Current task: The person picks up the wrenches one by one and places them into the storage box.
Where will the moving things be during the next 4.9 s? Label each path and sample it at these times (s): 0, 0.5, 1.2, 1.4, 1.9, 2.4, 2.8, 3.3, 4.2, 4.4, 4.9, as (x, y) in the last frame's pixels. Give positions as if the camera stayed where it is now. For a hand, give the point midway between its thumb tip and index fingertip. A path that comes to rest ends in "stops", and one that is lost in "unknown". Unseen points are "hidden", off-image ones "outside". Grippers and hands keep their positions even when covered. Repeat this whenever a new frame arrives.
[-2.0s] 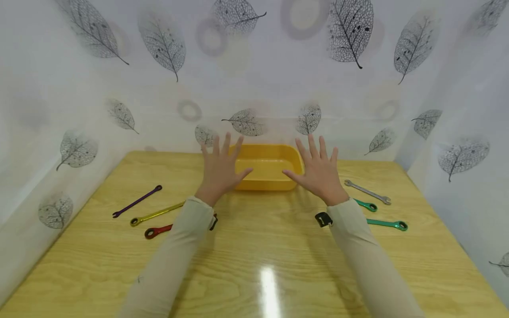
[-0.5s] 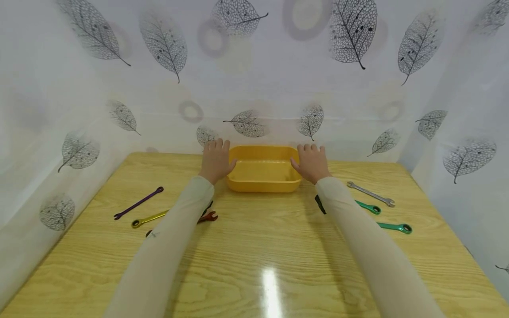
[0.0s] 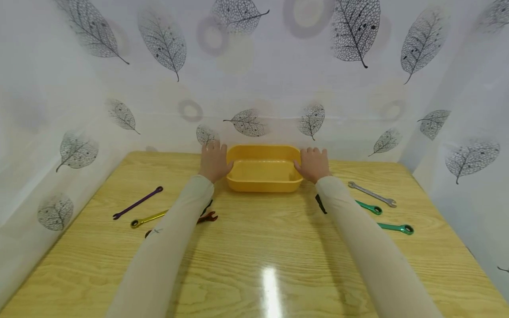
yellow plastic storage box: (265, 169) (265, 170) (267, 173) (267, 173) (269, 178) (272, 185) (273, 192) (275, 201) (278, 213) stops
left hand: (228, 154) (228, 158) (228, 161) (229, 163) (231, 166) (231, 173) (231, 181) (231, 190) (231, 201) (231, 202) (230, 197)
right hand: (299, 158) (303, 161) (305, 162) (306, 164) (308, 169) (312, 179) (315, 188) (318, 197) (323, 209) stops

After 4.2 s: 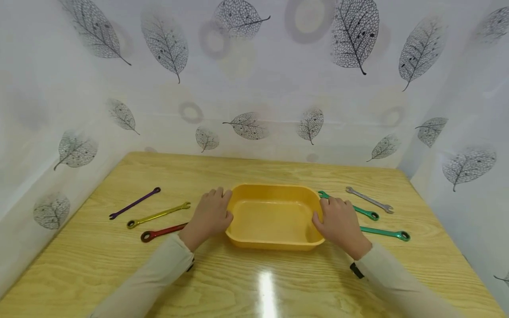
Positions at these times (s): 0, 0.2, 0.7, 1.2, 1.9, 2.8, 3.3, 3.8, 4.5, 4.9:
left hand: (228, 204) (228, 204) (227, 200) (239, 184) (242, 185) stops
right hand: (320, 213) (321, 214) (319, 214) (320, 212) (321, 211) (321, 211) (320, 211) (331, 207) (353, 217) (362, 220)

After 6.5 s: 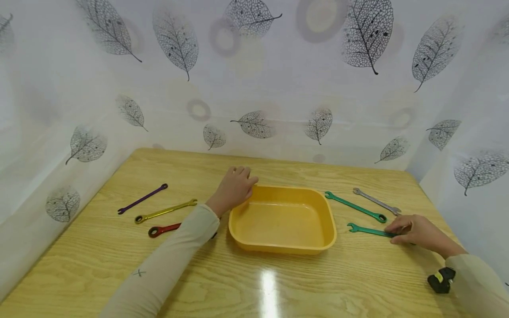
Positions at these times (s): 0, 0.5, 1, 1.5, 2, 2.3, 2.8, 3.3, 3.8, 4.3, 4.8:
green ratchet wrench: (382, 233) (381, 233) (380, 233) (380, 233) (381, 233) (382, 233) (383, 233) (384, 232) (383, 234) (389, 229) (394, 213)
right hand: (388, 238) (389, 238) (390, 239) (392, 239) (392, 239) (392, 239) (388, 238) (389, 238) (391, 241) (402, 235) (406, 218)

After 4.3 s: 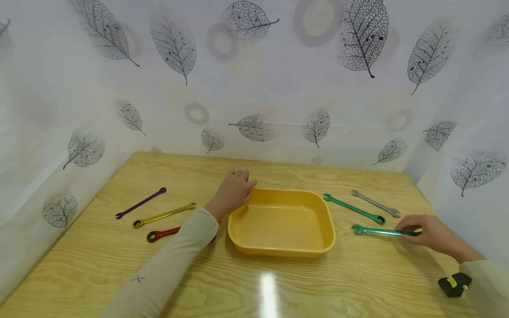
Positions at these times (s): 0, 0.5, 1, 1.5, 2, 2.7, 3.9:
green ratchet wrench: (387, 231) (391, 214) (370, 199) (340, 195) (311, 193) (287, 199) (275, 203)
right hand: (400, 237) (404, 219) (383, 205) (353, 199) (324, 196) (298, 201) (279, 206)

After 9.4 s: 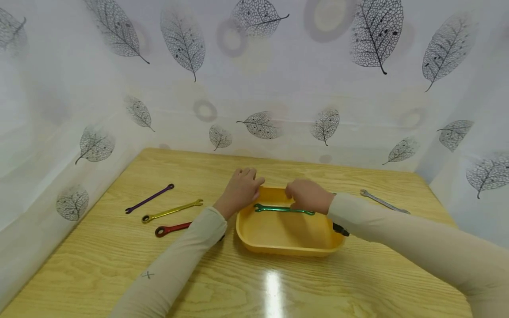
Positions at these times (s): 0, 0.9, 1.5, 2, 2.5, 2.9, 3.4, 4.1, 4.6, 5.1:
right hand: (290, 205) (315, 190) (352, 187) (365, 190) (365, 196) (362, 201) (360, 205) (356, 209) (355, 211) (361, 212)

